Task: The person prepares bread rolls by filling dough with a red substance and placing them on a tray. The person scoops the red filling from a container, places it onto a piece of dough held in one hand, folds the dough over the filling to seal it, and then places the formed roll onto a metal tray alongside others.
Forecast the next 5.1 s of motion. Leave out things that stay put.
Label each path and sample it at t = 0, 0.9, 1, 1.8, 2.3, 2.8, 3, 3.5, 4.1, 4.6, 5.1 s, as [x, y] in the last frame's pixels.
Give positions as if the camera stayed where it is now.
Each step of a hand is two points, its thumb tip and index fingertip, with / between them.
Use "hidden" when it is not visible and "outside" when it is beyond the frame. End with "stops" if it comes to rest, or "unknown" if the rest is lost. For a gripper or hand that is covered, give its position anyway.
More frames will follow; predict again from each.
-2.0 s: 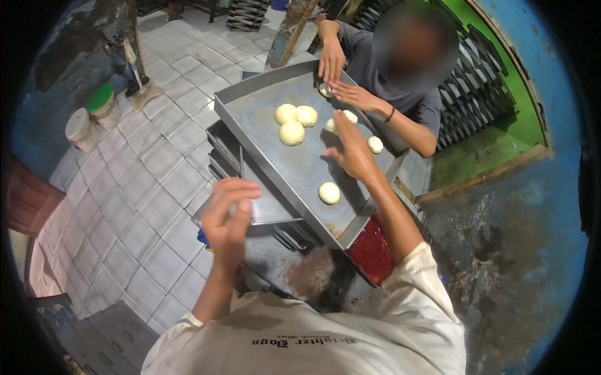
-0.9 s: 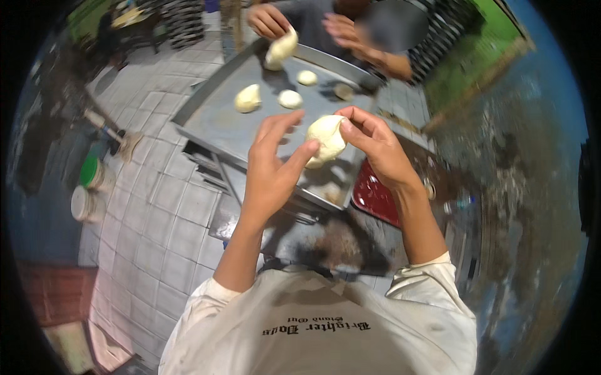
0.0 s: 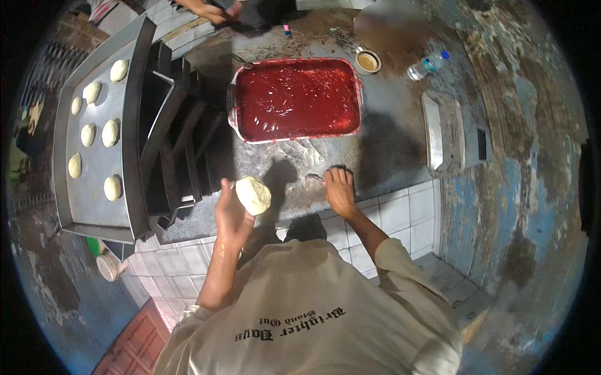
pale dough ball: [253, 195] [251, 188] [258, 177] [265, 174] [258, 182] [249, 188] [229, 184] [251, 183] [221, 199] [161, 229] hidden
small metal spoon: [317, 176] [282, 140] [277, 157] [286, 180] hidden hidden hidden hidden [315, 187] stops
left hand: [233, 180]/[250, 179] [229, 180]/[241, 173] [234, 170]/[248, 163] [235, 164]/[254, 160] [226, 176]/[249, 173] [230, 214]/[225, 190] [195, 198]/[200, 184] [230, 217]/[228, 189] [199, 252]/[202, 224] [124, 281]/[130, 264] [96, 307]/[104, 286]
right hand: [327, 181]/[327, 176] [292, 142]/[297, 139] [288, 158]/[293, 156] [297, 188]/[297, 191] [270, 180]/[263, 164] [249, 211]/[244, 191] [234, 224]/[224, 207] [268, 239]/[249, 219] [237, 257]/[219, 248] [155, 281]/[139, 279] [117, 295]/[99, 267]

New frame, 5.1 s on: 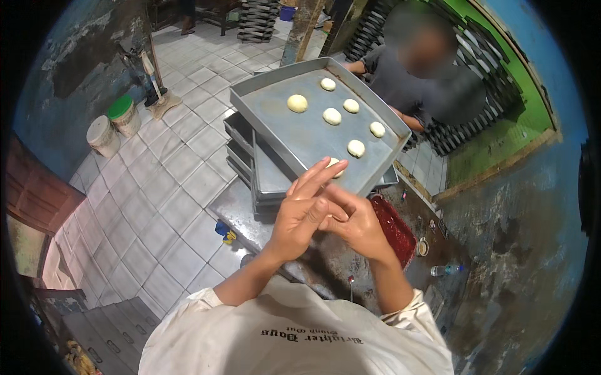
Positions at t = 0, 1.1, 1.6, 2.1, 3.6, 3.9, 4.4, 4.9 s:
pale dough ball: [298, 103] [301, 105] [374, 179] [358, 266] [369, 251] [368, 256] [361, 259] [362, 260]
small metal spoon: [351, 287] hidden hidden [349, 283] [367, 259] [370, 275] [345, 281] hidden
left hand: [321, 197]/[337, 203] [169, 167]/[175, 164] [370, 181]/[368, 169] [357, 256]/[361, 259] [366, 236]/[373, 241] [366, 238]/[374, 245] [360, 236]/[368, 250] [355, 261]/[362, 253]
right hand: [318, 216]/[324, 186] [301, 110]/[305, 101] [403, 175]/[381, 170] [345, 284]/[347, 285] [369, 266]/[372, 267] [370, 283]/[368, 284] [356, 278]/[356, 277] [358, 272]/[372, 252]

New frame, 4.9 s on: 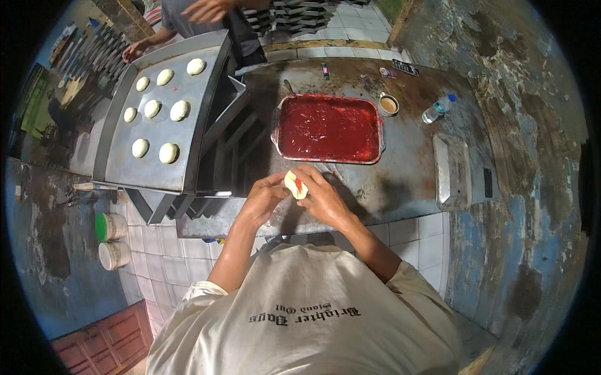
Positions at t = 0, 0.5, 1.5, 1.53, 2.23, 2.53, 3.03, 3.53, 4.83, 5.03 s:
pale dough ball: [296, 185] [292, 172] [285, 180] [285, 180] [246, 176] [219, 175] [220, 172] [218, 173] [124, 158] [124, 158]
left hand: [286, 194]/[293, 177] [286, 170]/[279, 157] [258, 161]/[286, 156] [255, 162]/[284, 155] [212, 175]/[220, 167] [173, 173]/[193, 174] [183, 188]/[192, 166] [180, 180]/[190, 165] [132, 284]/[132, 280] [134, 292]/[135, 288]
right hand: [301, 201]/[295, 172] [303, 175]/[301, 163] [283, 172]/[283, 161] [280, 175]/[280, 166] [228, 173]/[228, 166] [208, 194]/[199, 182] [206, 182]/[199, 172] [199, 180]/[199, 172] [122, 142]/[126, 132] [124, 144]/[124, 127]

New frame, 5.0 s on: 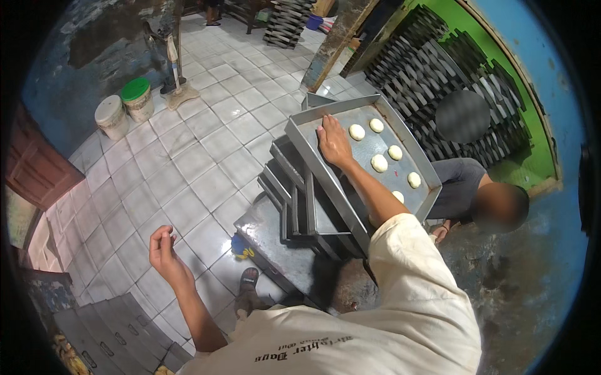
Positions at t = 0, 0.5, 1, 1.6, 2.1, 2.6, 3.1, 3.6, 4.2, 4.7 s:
pale dough ball: [353, 177] [353, 177] [353, 177] [178, 259] [150, 188] [201, 186] [213, 183] stops
pale dough ball: [327, 146] [327, 146] [327, 146] [141, 244] [130, 186] [185, 182] [201, 179] stops
pale dough ball: hidden hidden hidden [389, 217] hidden hidden hidden hidden [370, 198] [387, 263]
square metal baking tray: [368, 167] [368, 167] [363, 188] [201, 222] [159, 163] [206, 170] [220, 170] stops
square metal baking tray: [325, 208] [325, 208] [325, 208] [325, 208] [351, 160] [353, 163] [355, 166] [356, 169] [352, 176] [352, 176]
left hand: [165, 231]/[169, 228] [164, 240]/[167, 238] [314, 219]/[294, 209] [169, 291]/[165, 288] [150, 220]/[147, 222] [202, 208]/[200, 204] [213, 206]/[212, 202] [196, 217]/[198, 221] [173, 193]/[174, 188] [382, 265]/[386, 248]
right hand: [320, 127]/[328, 115] [401, 172]/[428, 159] [377, 254]/[373, 255] [362, 262]/[368, 240] [337, 173]/[341, 156] [368, 176]/[380, 173] [366, 169]/[380, 169] [334, 175]/[338, 162] [367, 204]/[375, 199] [398, 261]/[392, 258]

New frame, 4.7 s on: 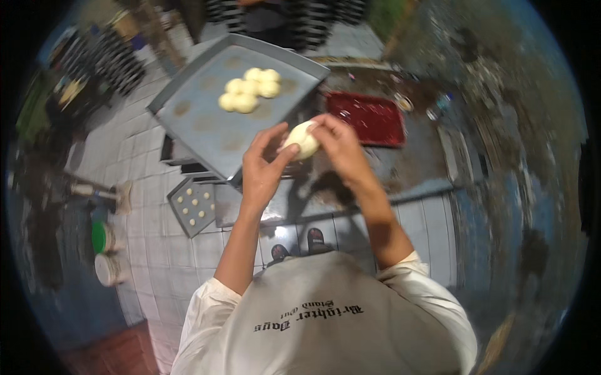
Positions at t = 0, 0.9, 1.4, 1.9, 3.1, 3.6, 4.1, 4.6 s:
pale dough ball: [302, 140] [325, 185] [324, 168] [333, 153] [320, 168] [320, 176] [351, 157] [368, 132]
small metal spoon: hidden [369, 186] [350, 147] [346, 143] [351, 183] [353, 172] hidden hidden
left hand: [295, 148]/[287, 131] [311, 175]/[317, 178] [302, 168]/[312, 166] [316, 148]/[322, 147] [303, 157]/[315, 156] [302, 160]/[317, 161] [343, 174]/[343, 153] [360, 123]/[361, 115]
right hand: [312, 128]/[307, 130] [376, 189]/[376, 184] [354, 144]/[354, 141] [352, 141]/[354, 139] [354, 184]/[355, 188] [346, 169]/[347, 165] [355, 166]/[353, 141] [372, 140]/[368, 125]

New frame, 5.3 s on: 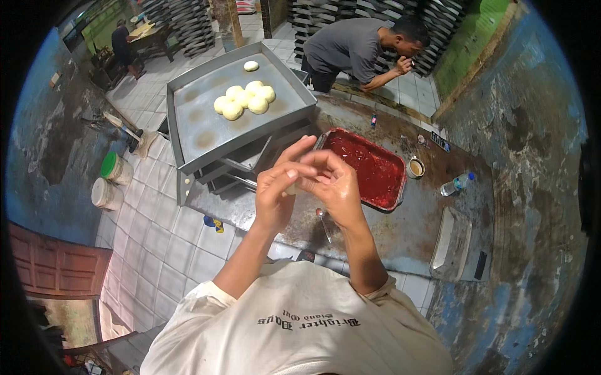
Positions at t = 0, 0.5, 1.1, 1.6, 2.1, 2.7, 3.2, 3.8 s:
pale dough ball: [295, 187] [286, 167] [228, 161] [197, 142] [202, 138] [207, 134] stops
pale dough ball: [258, 104] [258, 104] [258, 104] [258, 104] [258, 104] [248, 106] [278, 188] [278, 213]
left hand: [290, 173]/[311, 163] [277, 163]/[287, 153] [223, 146]/[236, 153] [146, 178]/[156, 168] [120, 204]/[122, 199] [141, 153]/[146, 149] [273, 183]/[275, 181] [279, 192]/[283, 199]
right hand: [300, 175]/[305, 164] [296, 167]/[297, 158] [236, 169]/[233, 158] [198, 155]/[205, 135] [194, 137]/[194, 122] [245, 113]/[242, 105] [284, 182]/[288, 178] [325, 228]/[329, 224]

